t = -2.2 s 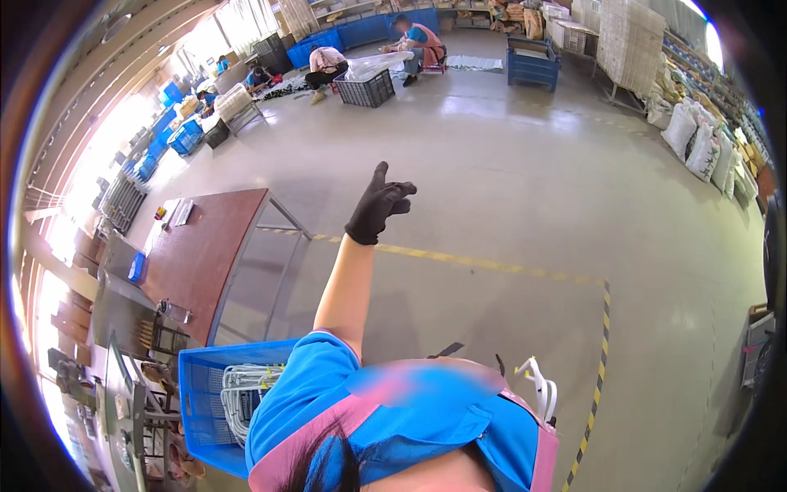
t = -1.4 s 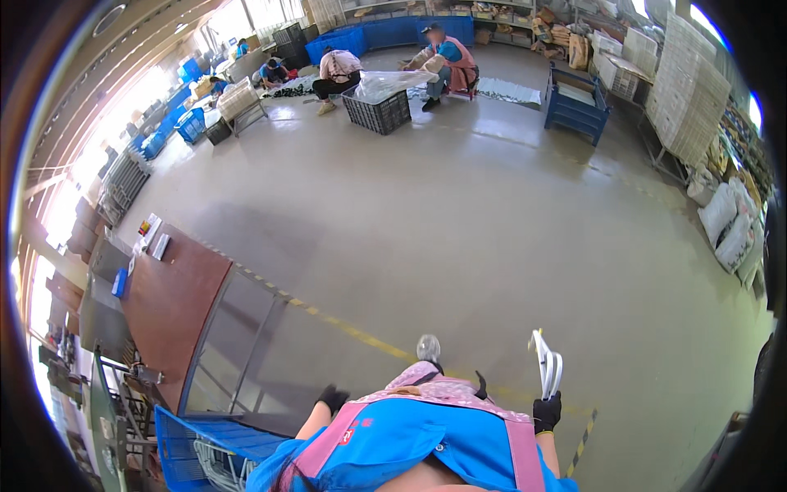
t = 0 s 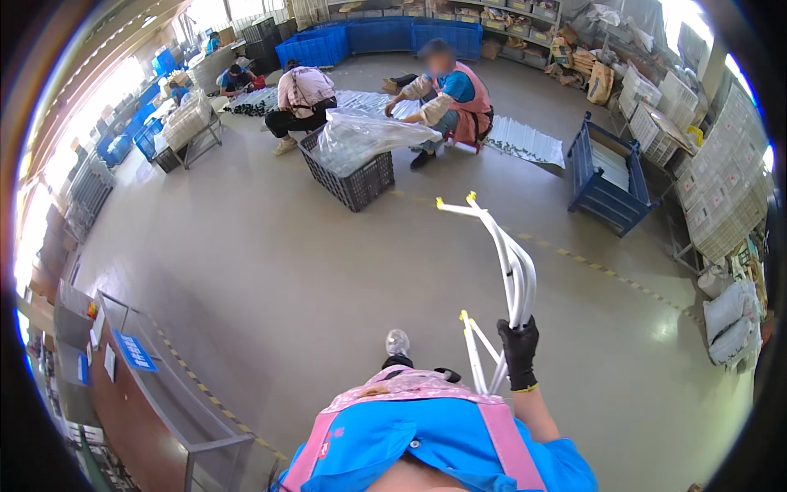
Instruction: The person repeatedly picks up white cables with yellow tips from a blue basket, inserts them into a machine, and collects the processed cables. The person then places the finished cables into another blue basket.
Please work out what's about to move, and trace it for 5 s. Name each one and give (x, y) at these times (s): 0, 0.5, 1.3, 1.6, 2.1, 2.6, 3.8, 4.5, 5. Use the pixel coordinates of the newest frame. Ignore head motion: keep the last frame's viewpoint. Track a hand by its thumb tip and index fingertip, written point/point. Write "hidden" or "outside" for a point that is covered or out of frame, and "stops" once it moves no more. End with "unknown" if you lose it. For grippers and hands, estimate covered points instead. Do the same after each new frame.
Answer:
bundle of white bent tubes with yellow tips: (518, 301) (474, 266) (460, 149) (468, 142) (468, 133) (457, 126) (449, 124) (445, 106) (444, 111)
left hand: (336, 410)/(335, 411) (330, 290)/(327, 290) (378, 205)/(378, 202) (392, 122)/(392, 127) (395, 147)/(397, 150) (374, 170)/(370, 173) (378, 169)/(376, 170) (438, 94)/(446, 98) (440, 103)/(440, 110)
right hand: (500, 323)/(509, 320) (466, 289)/(475, 286) (463, 163)/(468, 161) (463, 151)/(471, 152) (454, 137)/(464, 139) (452, 131)/(463, 133) (454, 129)/(464, 126) (449, 117)/(451, 116) (451, 118)/(450, 115)

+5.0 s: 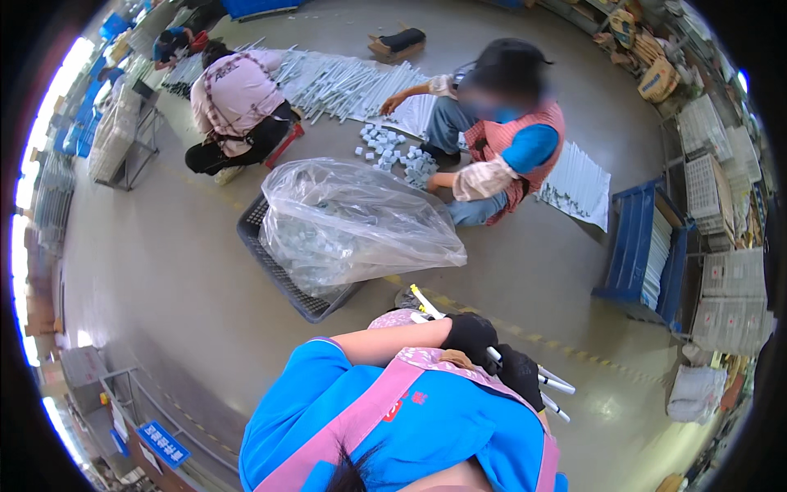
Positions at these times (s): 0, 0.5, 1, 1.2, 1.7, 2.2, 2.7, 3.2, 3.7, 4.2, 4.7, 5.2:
bundle of white bent tubes with yellow tips: (489, 351) (496, 348) (491, 342) (493, 346) (493, 350) (510, 347) (500, 358) (513, 405) (508, 411) (494, 406) (474, 407) (426, 377)
left hand: (486, 371)/(483, 354) (487, 367)/(484, 349) (472, 359)/(475, 343) (475, 361)/(481, 346) (463, 362)/(466, 344) (460, 365)/(470, 352) (470, 392)/(473, 378) (464, 425)/(472, 410) (425, 405)/(437, 394) (411, 396)/(422, 383) (474, 412)/(477, 405) (410, 396)/(416, 384)
right hand: (496, 364)/(497, 353) (508, 368)/(514, 362) (498, 347)/(502, 336) (504, 355)/(508, 340) (533, 361)/(536, 351) (550, 354)/(570, 336) (544, 366)/(523, 349) (591, 402)/(585, 383) (587, 421)/(580, 402) (567, 423)/(560, 403) (455, 414)/(446, 399) (437, 429)/(435, 419)

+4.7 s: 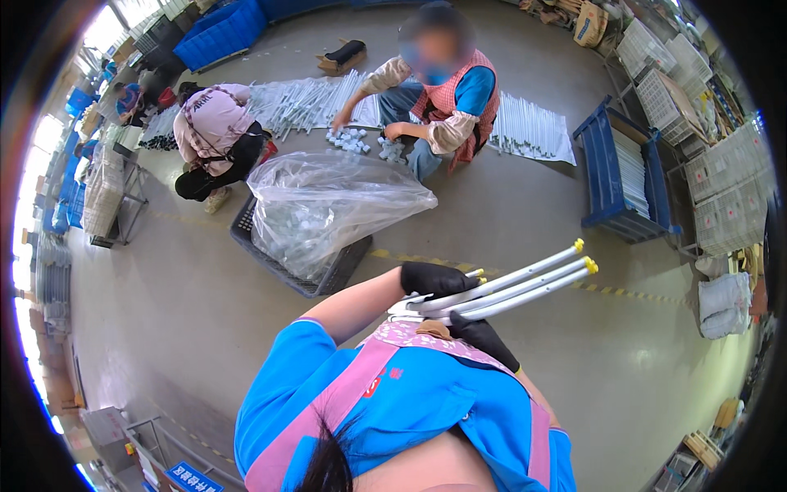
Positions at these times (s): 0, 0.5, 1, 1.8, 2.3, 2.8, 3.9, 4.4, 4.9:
bundle of white bent tubes with yellow tips: (473, 299) (424, 303) (408, 319) (445, 372) (523, 409) (558, 470) outside outside outside
left hand: (471, 296)/(477, 299) (413, 325)/(418, 315) (400, 341)/(402, 333) (403, 377)/(399, 364) (505, 408)/(502, 394) (548, 469)/(548, 458) outside outside outside
right hand: (455, 310)/(444, 304) (443, 335)/(440, 330) (462, 369)/(466, 360) (414, 476)/(415, 474) outside outside/(409, 491) outside outside outside

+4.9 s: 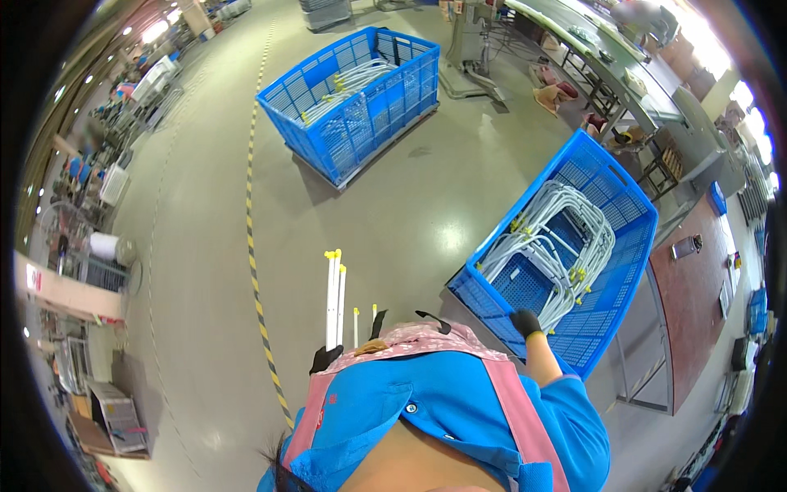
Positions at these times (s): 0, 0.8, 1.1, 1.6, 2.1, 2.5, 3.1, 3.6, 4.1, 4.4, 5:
bundle of white bent tubes with yellow tips: (336, 307) (412, 118) (445, 79) (490, 67) (513, 62) (504, 32) (498, 12) (500, 16) (498, 19) stops
left hand: (340, 347)/(339, 348) (395, 130)/(394, 134) (430, 83)/(430, 93) (491, 67)/(488, 70) (513, 56)/(512, 56) (500, 33)/(498, 39) (501, 18)/(497, 23) stops
right hand: (508, 318)/(514, 322) (477, 107)/(476, 110) (513, 114)/(514, 121) (565, 97)/(564, 101) (553, 50)/(552, 51) (527, 19)/(524, 20) outside/(496, 0) (495, 2)/(491, 2) (490, 2)/(488, 3) stops

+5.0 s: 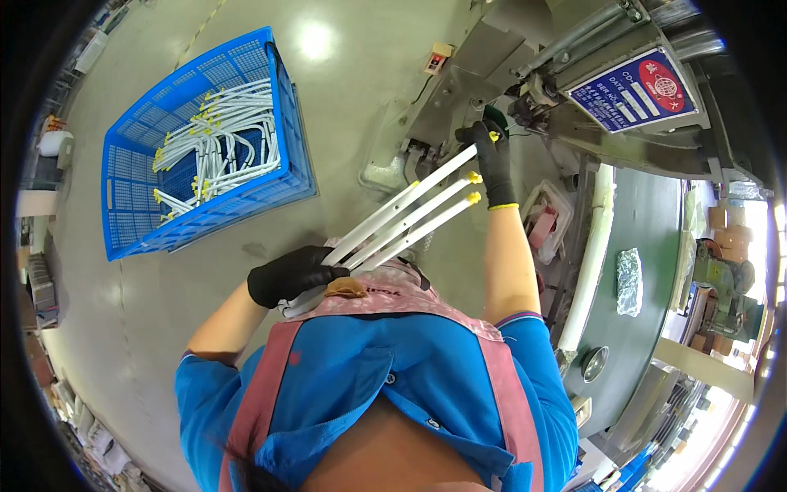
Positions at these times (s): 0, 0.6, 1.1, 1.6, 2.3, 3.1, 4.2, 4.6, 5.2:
bundle of white bent tubes with yellow tips: (391, 228) (390, 228) (392, 220) (385, 210) (383, 206) (383, 208) (377, 201) stops
left hand: (344, 275)/(347, 267) (347, 265)/(351, 258) (343, 261)/(346, 253) (331, 248)/(336, 249) (328, 252)/(329, 245) (320, 273)/(330, 253) (328, 272)/(330, 261) (322, 273)/(323, 260) (324, 270)/(329, 254)
right hand: (475, 126)/(469, 121) (492, 173)/(493, 161) (501, 168)/(502, 160) (497, 134)/(501, 129) (483, 123)/(483, 113) (477, 175)/(475, 169) (494, 133)/(495, 125) (483, 141)/(485, 133) (484, 196)/(477, 191)

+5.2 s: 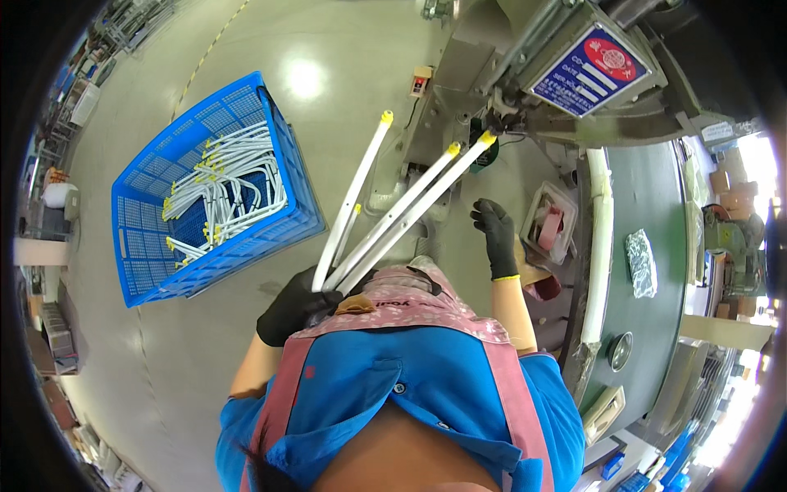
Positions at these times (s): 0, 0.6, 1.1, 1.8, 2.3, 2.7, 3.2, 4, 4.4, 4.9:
bundle of white bent tubes with yellow tips: (381, 225) (405, 196) (481, 235) (468, 252) (453, 233) (424, 253) (408, 250) (403, 250) (406, 245) (405, 242)
left hand: (340, 293)/(343, 278) (420, 206)/(425, 160) (427, 284)/(470, 221) (422, 312)/(416, 294) (434, 293)/(439, 280) (373, 318)/(383, 302) (359, 312)/(365, 295) (357, 301)/(361, 292) (364, 301)/(368, 290) (364, 299)/(367, 291)
right hand: (483, 206)/(477, 202) (464, 293)/(448, 287) (568, 247)/(529, 223) (473, 251)/(448, 251) (446, 314)/(429, 305) (508, 179)/(507, 167) (491, 150)/(492, 144) (472, 150)/(473, 146) (489, 180)/(486, 169) (490, 170)/(488, 160)

